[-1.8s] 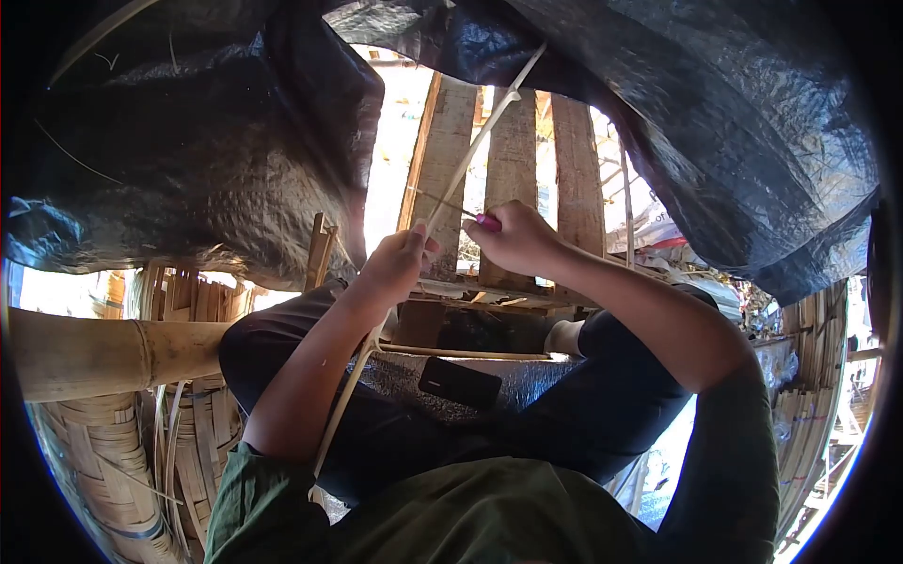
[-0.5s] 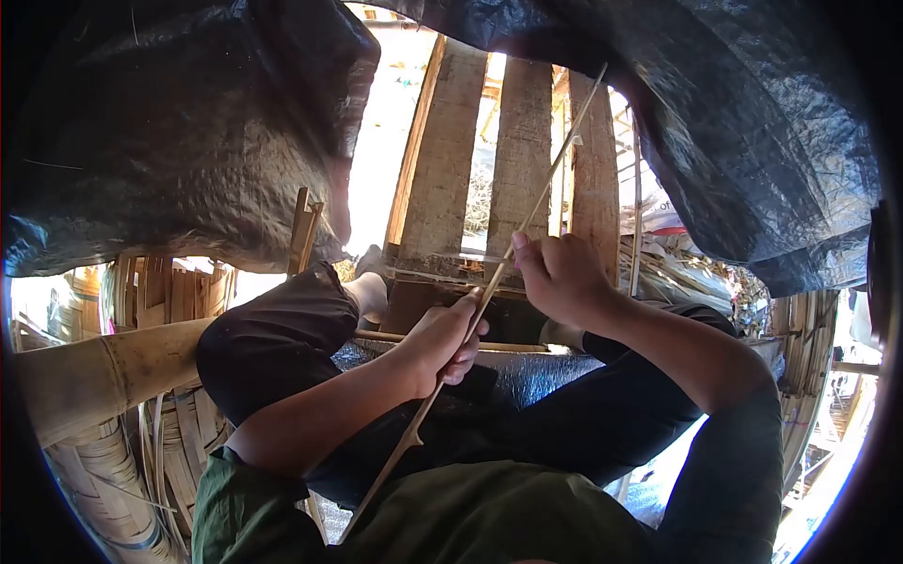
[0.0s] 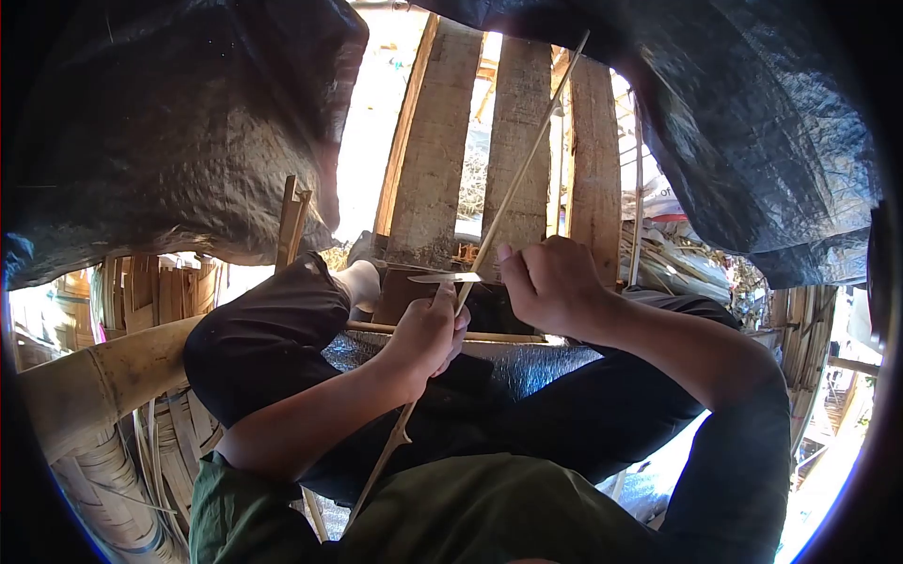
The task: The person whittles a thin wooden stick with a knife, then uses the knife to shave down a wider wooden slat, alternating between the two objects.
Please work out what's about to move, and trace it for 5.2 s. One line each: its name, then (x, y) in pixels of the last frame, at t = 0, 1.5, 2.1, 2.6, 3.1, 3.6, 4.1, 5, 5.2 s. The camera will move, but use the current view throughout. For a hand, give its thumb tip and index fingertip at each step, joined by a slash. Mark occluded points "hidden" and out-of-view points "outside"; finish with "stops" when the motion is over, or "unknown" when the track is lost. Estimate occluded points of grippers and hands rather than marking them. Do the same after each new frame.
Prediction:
long thin bamboo strip: (459, 306) (439, 308) (428, 299) (428, 301) (437, 294) stops
small knife with pink handle: (483, 278) (488, 177) (455, 244) (488, 192) (525, 141) (469, 247) (474, 232) (495, 196) (507, 173)
left hand: (450, 283)/(458, 325) (433, 297)/(432, 334) (423, 295)/(418, 327) (427, 303)/(417, 327) (427, 293)/(422, 332) (432, 291)/(428, 326) (431, 315)/(421, 332) (430, 288)/(428, 324) (431, 291)/(429, 327)
right hand: (508, 253)/(532, 286) (502, 179)/(525, 209) (480, 219)/(507, 243) (504, 176)/(521, 202) (531, 144)/(546, 174) (491, 208)/(514, 233) (492, 203)/(510, 231) (504, 186)/(528, 214) (523, 165)/(543, 190)

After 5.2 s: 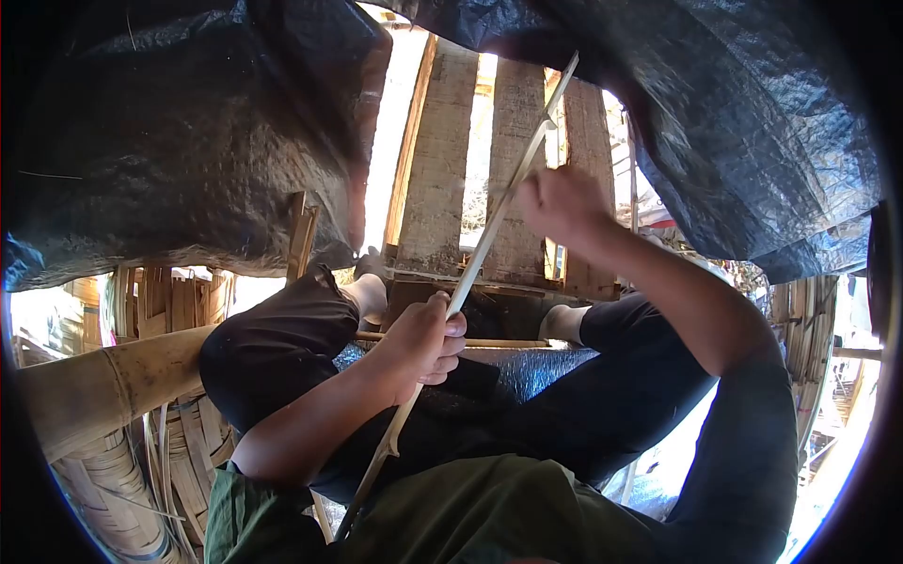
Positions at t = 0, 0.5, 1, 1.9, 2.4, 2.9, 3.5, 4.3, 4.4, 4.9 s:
long thin bamboo strip: (454, 305) (452, 302) (454, 303) (451, 301) (451, 299) (449, 293) (451, 292) (443, 289) stops
small knife with pink handle: (514, 192) (519, 173) (517, 176) (467, 279) (469, 278) (492, 202) (483, 218) (495, 194) (487, 209) (483, 212)
left hand: (446, 301)/(446, 333) (446, 307)/(442, 329) (448, 309)/(443, 329) (446, 300)/(441, 323) (447, 301)/(442, 323) (445, 304)/(438, 318) (448, 306)/(441, 317) (440, 302)/(432, 313) stops
right hand: (528, 184)/(547, 206) (536, 167)/(546, 188) (536, 169)/(546, 189) (486, 264)/(518, 289) (483, 259)/(515, 286) (510, 195)/(519, 210) (499, 211)/(515, 233) (509, 188)/(523, 212) (506, 199)/(522, 228) (498, 197)/(509, 221)

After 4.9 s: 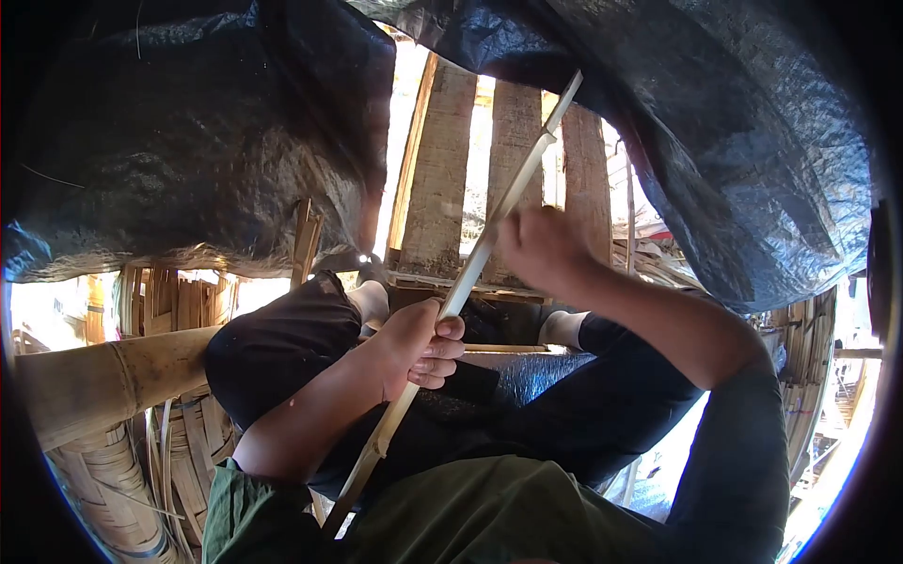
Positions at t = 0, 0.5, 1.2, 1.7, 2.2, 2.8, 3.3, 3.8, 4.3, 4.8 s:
small knife with pink handle: (494, 233) (479, 264) (513, 217) (484, 265) (532, 188) (491, 257) (516, 203) (500, 241) (525, 204) (506, 234)
left hand: (446, 321)/(438, 333) (448, 319)/(442, 332) (447, 289)/(450, 327) (440, 282)/(447, 331) (444, 287)/(451, 334) (450, 298)/(448, 332) (450, 308)/(447, 335) (448, 295)/(449, 327) stops
right hand: (510, 219)/(519, 242) (502, 243)/(518, 269) (527, 202)/(543, 229) (497, 250)/(522, 278) (537, 189)/(553, 205) (514, 227)/(521, 258) (530, 190)/(544, 217) (520, 214)/(537, 242) (534, 192)/(547, 214) (521, 220)/(537, 244)

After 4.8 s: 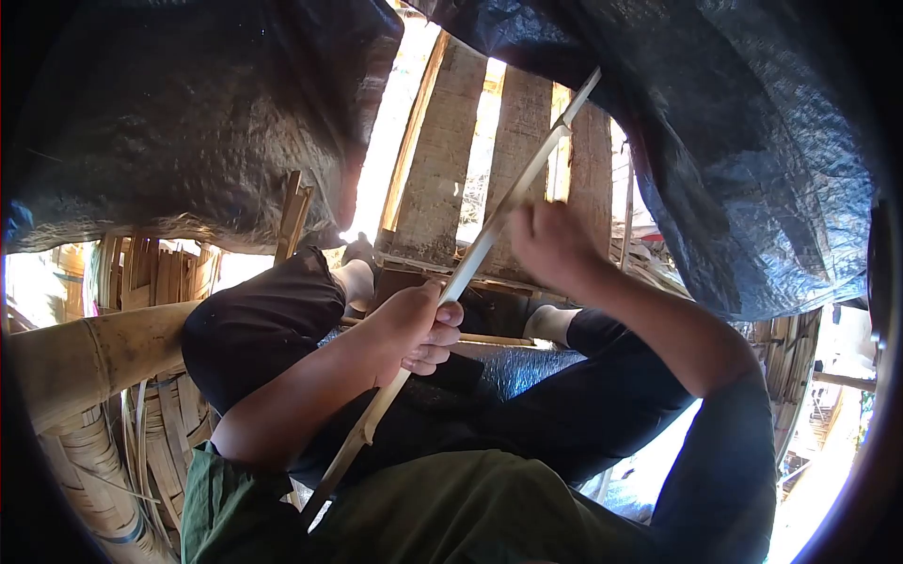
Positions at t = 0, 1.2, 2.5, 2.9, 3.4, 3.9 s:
small knife with pink handle: (504, 223) (511, 221) (519, 222) (511, 214) (522, 213) (486, 251)
left hand: (443, 286)/(438, 319) (447, 310)/(435, 288) (451, 318)/(436, 290) (449, 262)/(448, 305) (441, 272)/(440, 312) (448, 273)/(448, 314)
right hand: (521, 211)/(534, 236) (526, 212)/(541, 237) (526, 211)/(542, 239) (522, 207)/(535, 227) (532, 195)/(541, 221) (501, 232)/(523, 258)

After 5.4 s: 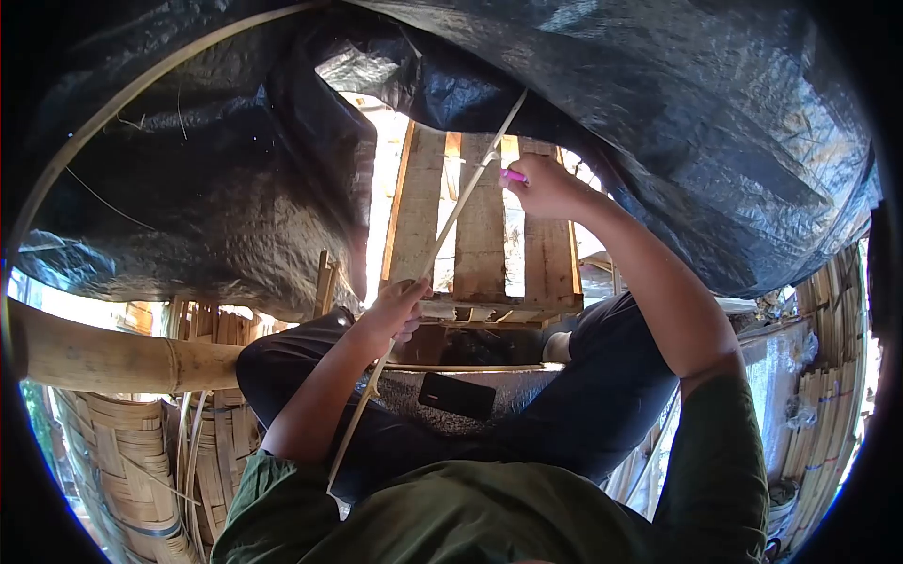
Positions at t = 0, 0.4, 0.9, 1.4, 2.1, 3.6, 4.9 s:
long thin bamboo strip: (422, 278) (407, 279) (383, 292) (398, 302) (397, 314) (408, 316) (406, 323)
small knife with pink handle: (501, 172) (487, 177) (460, 177) (453, 193) (400, 269) (410, 274) (483, 174)
left hand: (424, 279)/(428, 299) (408, 284)/(416, 301) (386, 298)/(400, 316) (414, 301)/(407, 320) (429, 320)/(430, 323) (432, 329)/(433, 317) (405, 300)/(421, 320)
right hand: (503, 180)/(518, 187) (506, 193)/(494, 192) (487, 187)/(455, 185) (444, 204)/(414, 198) (391, 296)/(349, 255) (397, 290)/(355, 279) (458, 191)/(442, 202)

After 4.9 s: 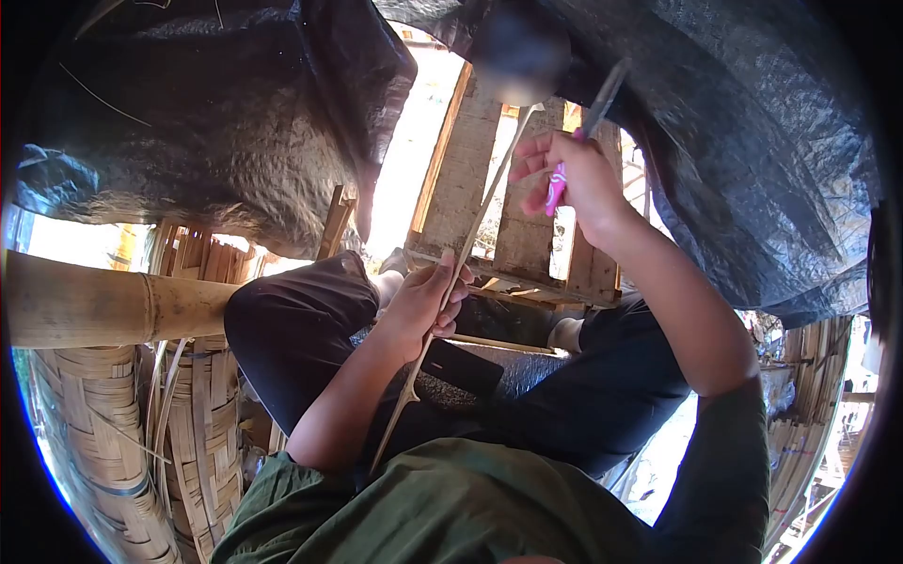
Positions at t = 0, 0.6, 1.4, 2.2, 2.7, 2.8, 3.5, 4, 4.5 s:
long thin bamboo strip: (451, 282) (466, 282) (470, 282) (461, 280) (459, 285) stops
small knife with pink handle: (580, 135) (520, 167) (539, 145) (536, 151) (480, 248) (478, 255) (473, 268) (468, 266) (510, 207)
left hand: (456, 255)/(467, 280) (465, 280)/(481, 273) (484, 290)/(490, 297) (460, 286)/(471, 301) (460, 283)/(470, 311) unknown
right hand: (552, 145)/(522, 152) (523, 180)/(542, 196) (534, 169)/(550, 170) (542, 155)/(544, 167) (502, 264)/(498, 257) (500, 275)/(501, 264) (488, 279)/(497, 270) (477, 273)/(495, 267) (524, 221)/(524, 211)

